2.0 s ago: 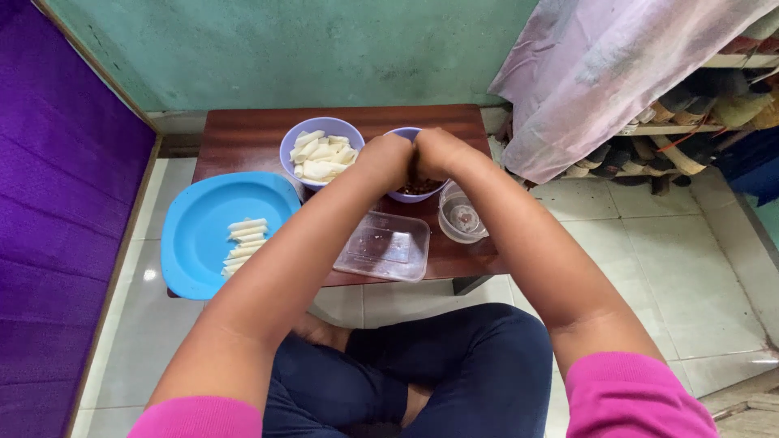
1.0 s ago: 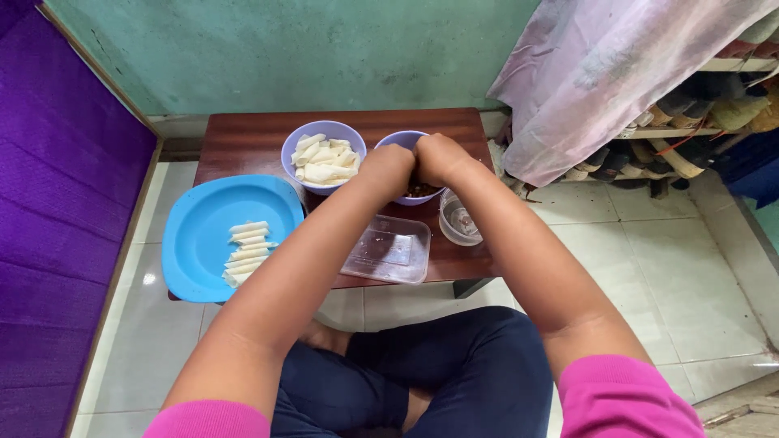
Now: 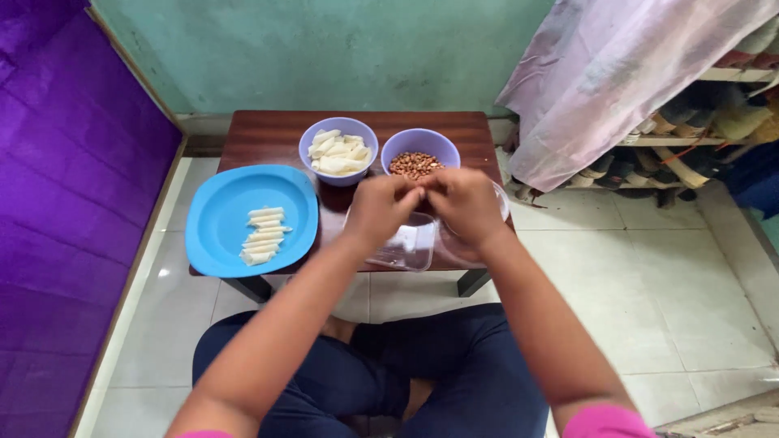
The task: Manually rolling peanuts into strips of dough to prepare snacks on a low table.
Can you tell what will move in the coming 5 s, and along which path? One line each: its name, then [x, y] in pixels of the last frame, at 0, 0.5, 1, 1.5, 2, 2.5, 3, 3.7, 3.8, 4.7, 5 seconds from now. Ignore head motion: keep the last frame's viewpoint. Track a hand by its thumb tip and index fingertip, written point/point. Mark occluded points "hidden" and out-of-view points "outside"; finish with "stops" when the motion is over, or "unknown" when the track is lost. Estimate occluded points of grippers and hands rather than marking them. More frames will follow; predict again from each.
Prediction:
thin white dough strip: hidden hidden hidden hidden hidden hidden [329, 153] [381, 224] [385, 226] stops
left hand: [419, 194]/[417, 191] [402, 271]/[403, 265] [397, 263]/[401, 261] [401, 238]/[402, 235] [346, 174]/[349, 164] [312, 164]/[309, 161] [318, 157]/[316, 155] [374, 228]/[378, 224] [374, 228]/[380, 225] [383, 236]/[380, 223] [386, 237]/[382, 221]
right hand: [430, 196]/[425, 189] [408, 266]/[406, 265] [403, 260]/[402, 259] [407, 235]/[407, 231] [391, 176]/[390, 170] [340, 157]/[335, 150] [333, 165]/[331, 152] [385, 237]/[383, 220] [387, 238]/[386, 219] [388, 229]/[391, 220] [391, 229]/[391, 222]

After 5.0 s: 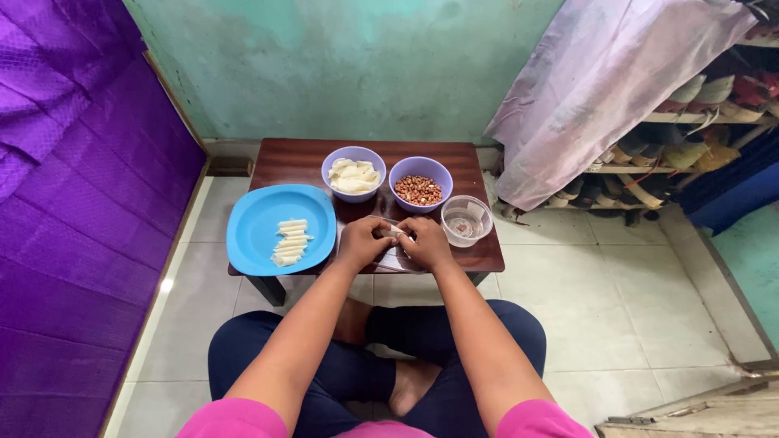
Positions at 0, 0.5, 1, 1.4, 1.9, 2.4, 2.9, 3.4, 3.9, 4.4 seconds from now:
thin white dough strip: [396, 231] [395, 237] [394, 237] [390, 223] [390, 219] [391, 211] [393, 200] [399, 194] [390, 210] [386, 237]
pinch of reddish peanuts: hidden hidden hidden hidden hidden hidden hidden [409, 192] [412, 193] [390, 230]
left hand: [393, 243]/[390, 229] [394, 248]/[392, 233] [390, 247]/[392, 234] [378, 227]/[386, 218] [385, 232]/[388, 216] [384, 221]/[395, 211] [395, 213]/[397, 193] [403, 208]/[403, 186] [394, 221]/[394, 206] [384, 241]/[390, 229]
right hand: [398, 236]/[398, 231] [399, 233]/[400, 234] [399, 232]/[402, 236] [397, 226]/[399, 227] [398, 224]/[397, 212] [401, 222]/[399, 219] [419, 193]/[410, 181] [415, 206]/[407, 192] [416, 201]/[412, 193] [388, 234]/[387, 229]

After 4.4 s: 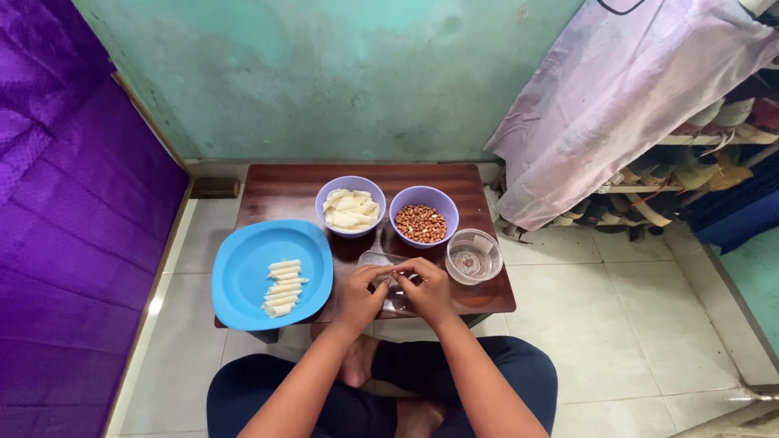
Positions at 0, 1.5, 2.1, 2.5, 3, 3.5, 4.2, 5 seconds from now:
left hand: [389, 283]/[396, 271] [388, 280]/[393, 273] [393, 282]/[399, 269] [394, 281]/[398, 271] [384, 276]/[391, 266] [390, 277]/[393, 260] [388, 278]/[394, 259] [388, 278]/[389, 255]

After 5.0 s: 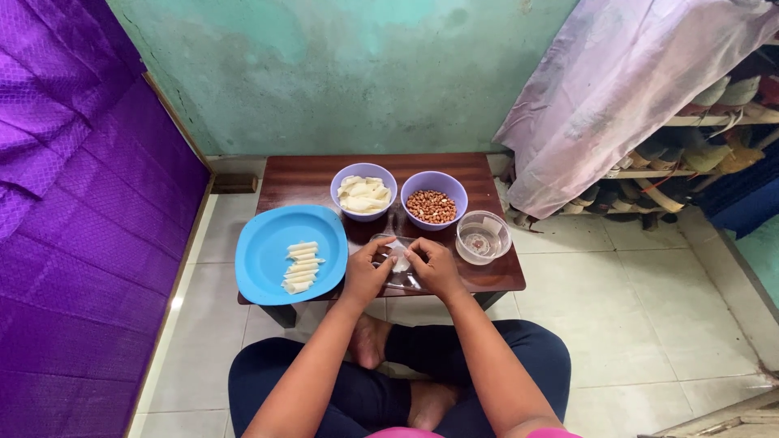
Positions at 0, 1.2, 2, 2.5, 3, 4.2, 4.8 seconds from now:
left hand: [394, 261]/[395, 238] [395, 260]/[399, 252] [388, 262]/[400, 246] [401, 265]/[399, 259] stops
right hand: [407, 253]/[408, 258] [408, 258]/[409, 252] [416, 268]/[408, 254] [408, 265]/[409, 258] stops

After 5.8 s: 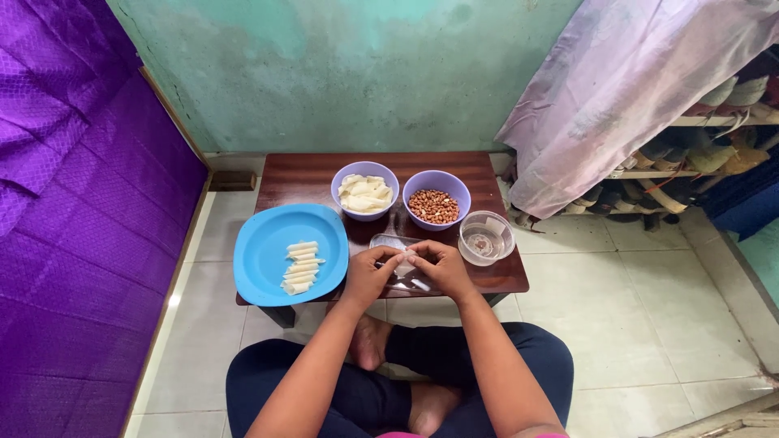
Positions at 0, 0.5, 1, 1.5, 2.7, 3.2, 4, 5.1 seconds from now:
left hand: [403, 260]/[403, 256] [401, 258]/[400, 256] [401, 258]/[399, 257] [401, 259]/[399, 257] [398, 259]/[398, 259] [393, 260]/[404, 251] [388, 259]/[397, 248] [387, 260]/[399, 247]

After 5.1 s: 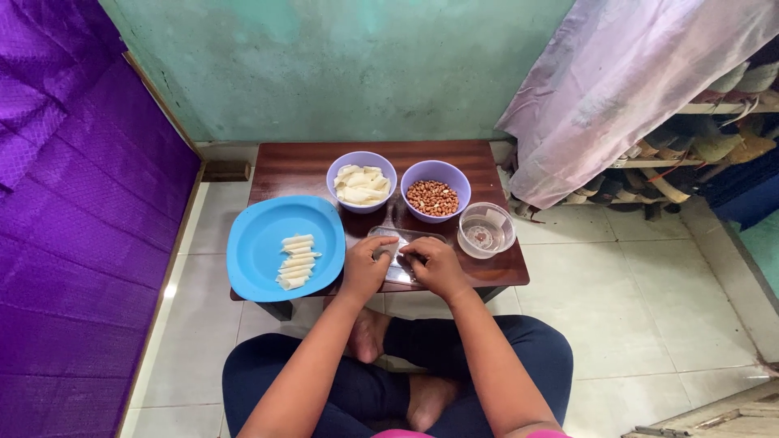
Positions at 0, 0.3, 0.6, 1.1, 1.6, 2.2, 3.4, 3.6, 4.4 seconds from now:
right hand: [409, 260]/[403, 256] [408, 256]/[403, 253] [408, 253]/[402, 251] [413, 249]/[410, 251] [412, 241]/[410, 240] [407, 247]/[405, 245] stops

